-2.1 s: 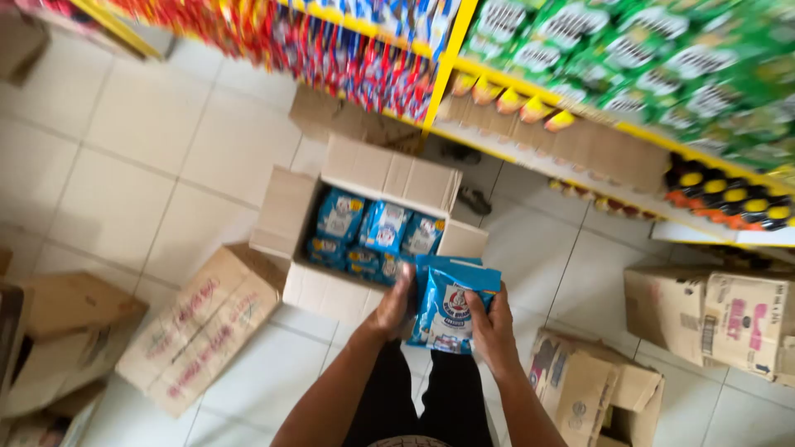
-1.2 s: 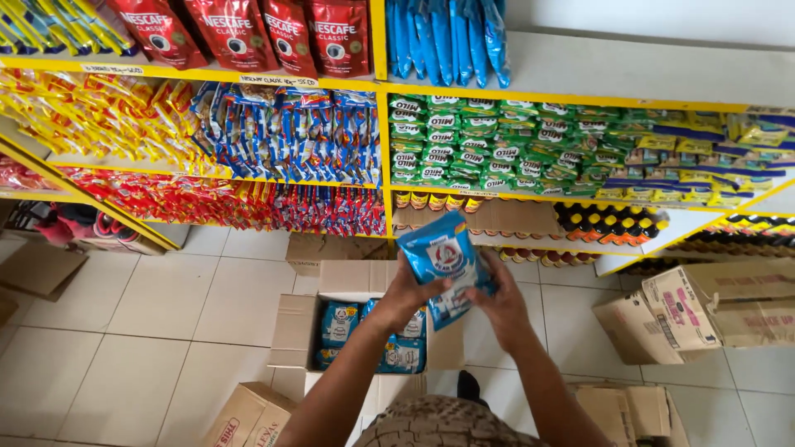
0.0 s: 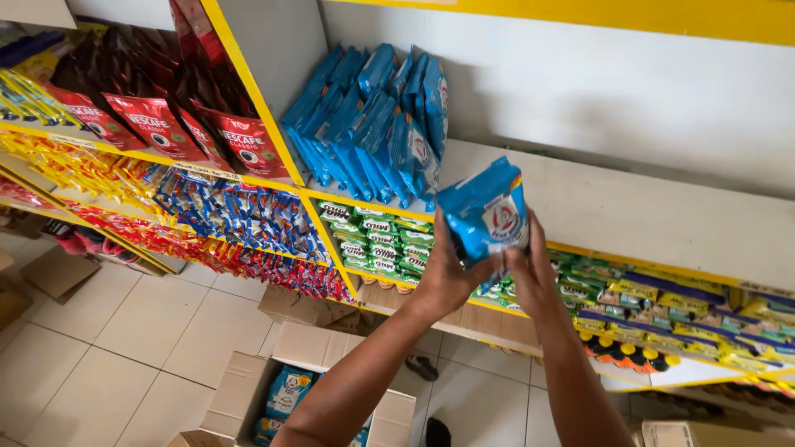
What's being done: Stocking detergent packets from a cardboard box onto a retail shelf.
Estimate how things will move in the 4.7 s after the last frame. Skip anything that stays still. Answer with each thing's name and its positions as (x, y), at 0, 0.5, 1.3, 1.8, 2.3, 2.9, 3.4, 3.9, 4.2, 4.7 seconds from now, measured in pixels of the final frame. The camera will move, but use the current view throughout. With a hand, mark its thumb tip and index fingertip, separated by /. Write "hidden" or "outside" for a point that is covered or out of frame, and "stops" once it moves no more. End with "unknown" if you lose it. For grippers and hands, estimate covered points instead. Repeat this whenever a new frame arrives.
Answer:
bunch of blue packets: (487, 214) (482, 100) (472, 97) (479, 92) (483, 95) (481, 133) stops
left hand: (500, 261)/(455, 198) (501, 140)/(450, 105) (495, 164)/(464, 125) (500, 172)/(476, 129) (509, 182)/(494, 138) (372, 344)/(380, 329) (303, 434)/(305, 421) outside (338, 426)/(337, 421) (343, 385)/(324, 379)
right hand: (511, 250)/(525, 211) (501, 130)/(507, 99) (488, 118)/(487, 95) (494, 116)/(492, 90) (497, 115)/(495, 90) (523, 219)/(533, 205) (396, 342)/(398, 331) (368, 388)/(369, 384) (371, 383)/(371, 384) (362, 367)/(368, 363)

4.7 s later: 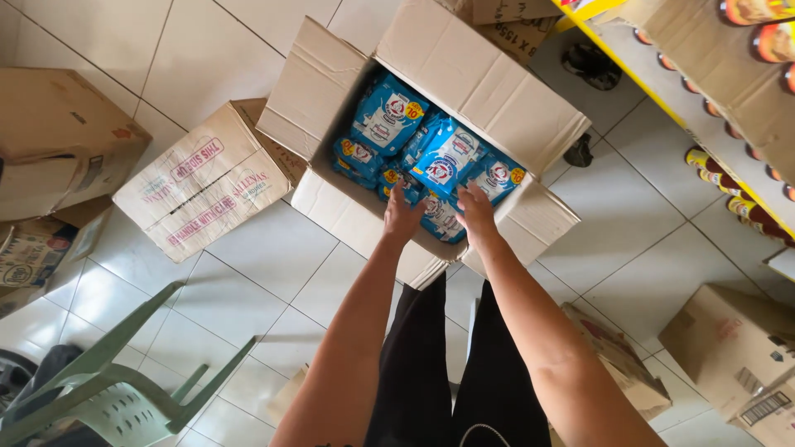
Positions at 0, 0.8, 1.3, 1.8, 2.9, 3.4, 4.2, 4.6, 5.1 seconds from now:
bunch of blue packets: (447, 156) (449, 153) (455, 160) (461, 195) (486, 423) outside hidden hidden hidden
left hand: (427, 202)/(399, 178) (446, 185)/(423, 160) (460, 194)/(439, 177) (457, 233)/(444, 215) (442, 344)/(440, 288) outside unknown
right hand: (462, 189)/(467, 182) (460, 173)/(460, 174) (470, 179)/(461, 176) (475, 207)/(456, 206) (499, 345)/(545, 281) outside outside unknown

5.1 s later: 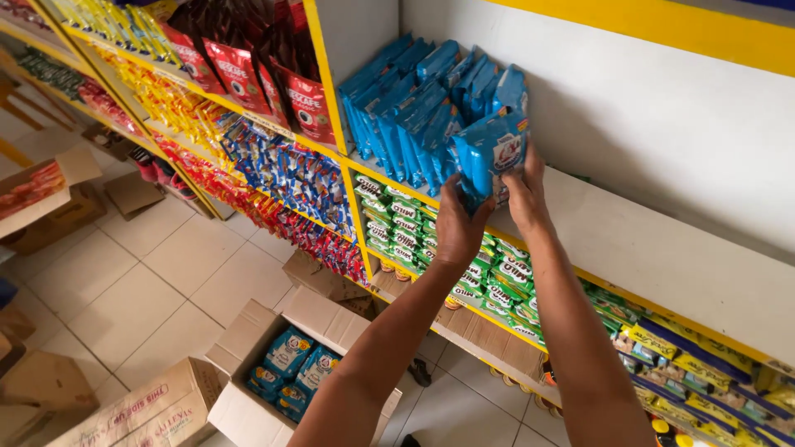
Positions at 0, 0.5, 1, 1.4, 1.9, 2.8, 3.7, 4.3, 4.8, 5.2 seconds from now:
bunch of blue packets: (492, 155) (492, 152) (495, 149) (498, 147) (505, 156) (517, 148) stops
left hand: (493, 200)/(459, 175) (489, 203)/(455, 172) (491, 239)/(487, 201) (490, 240)/(485, 198) (433, 285)/(446, 266) outside (307, 408)/(310, 404) (335, 388)/(331, 377) (343, 380)/(336, 360) (334, 398)/(324, 390)
right hand: (508, 175)/(527, 134) (507, 157)/(521, 132) (516, 158)/(524, 130) (521, 158)/(529, 126) (545, 172)/(541, 140) (352, 328)/(347, 314) (360, 390)/(363, 389) (360, 375)/(370, 368) (353, 385)/(370, 371) (342, 391)/(350, 375)

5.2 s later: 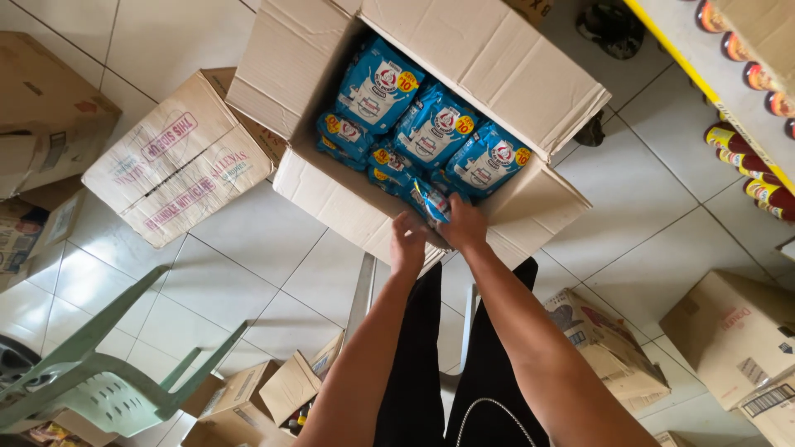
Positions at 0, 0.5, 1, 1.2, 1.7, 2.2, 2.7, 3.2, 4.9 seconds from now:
bunch of blue packets with yellow promo mark: (430, 202) (451, 317) outside outside hidden hidden hidden hidden hidden
left hand: (425, 232)/(407, 214) (421, 283)/(428, 273) (493, 383)/(481, 340) (511, 397)/(495, 339) outside unknown
right hand: (438, 225)/(450, 201) (445, 308)/(448, 282) outside/(536, 393) outside outside unknown

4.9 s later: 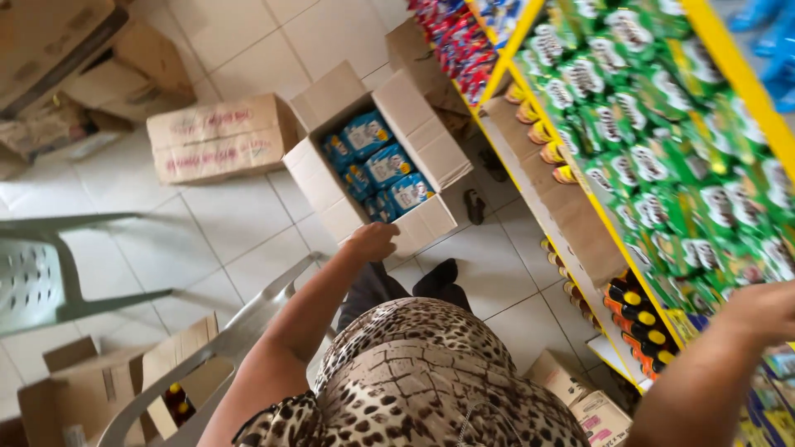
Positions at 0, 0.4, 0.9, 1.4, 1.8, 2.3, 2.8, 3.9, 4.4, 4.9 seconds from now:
bunch of blue packets with yellow promo mark: (410, 192) (410, 192) (410, 192) (419, 183) (418, 178) (389, 177) (388, 214) outside outside outside
left hand: (393, 246)/(398, 234) (369, 223)/(373, 214) (384, 201)/(384, 186) (403, 194)/(401, 177) (409, 181)/(401, 170) (380, 185)/(377, 185) (378, 195)/(381, 187) (794, 241)/outside outside outside
right hand: (734, 223)/(747, 209) (462, 182)/(466, 175) (421, 208)/(411, 220) (423, 198)/(412, 194) (421, 201)/(411, 202) (402, 196)/(397, 198) (396, 232)/(408, 225) outside outside outside

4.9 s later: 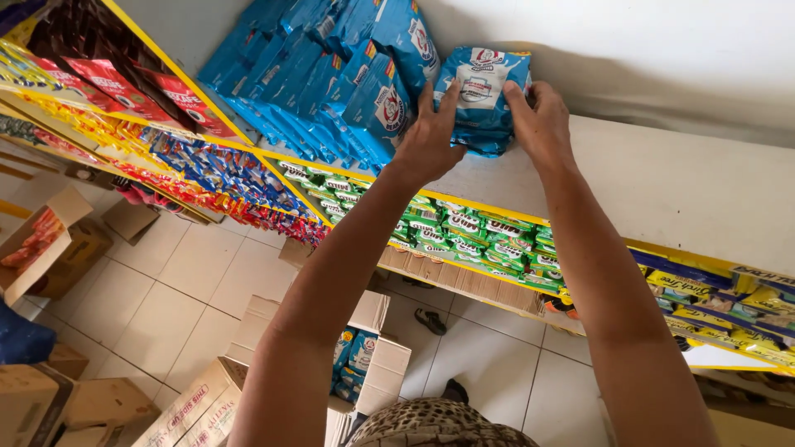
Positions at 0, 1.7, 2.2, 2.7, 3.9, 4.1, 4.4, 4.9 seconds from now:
bunch of blue packets with yellow promo mark: (481, 139) (481, 139) (481, 139) (481, 139) (481, 139) (481, 139) (449, 122) (447, 83)
bunch of blue packets with yellow promo mark: (482, 87) (508, 106) (511, 94) (509, 95) (513, 59) (514, 54) (498, 59) (500, 35)
left hand: (463, 152)/(454, 80) (459, 124)/(463, 95) (472, 107)/(489, 79) (474, 102)/(495, 75) (431, 226)/(432, 202) (434, 221)/(420, 188) (479, 160)/(436, 117) (501, 118)/(458, 91)
right hand: (507, 85)/(521, 96) (548, 75)/(536, 80) (517, 91)/(516, 68) (519, 91)/(518, 67) unknown

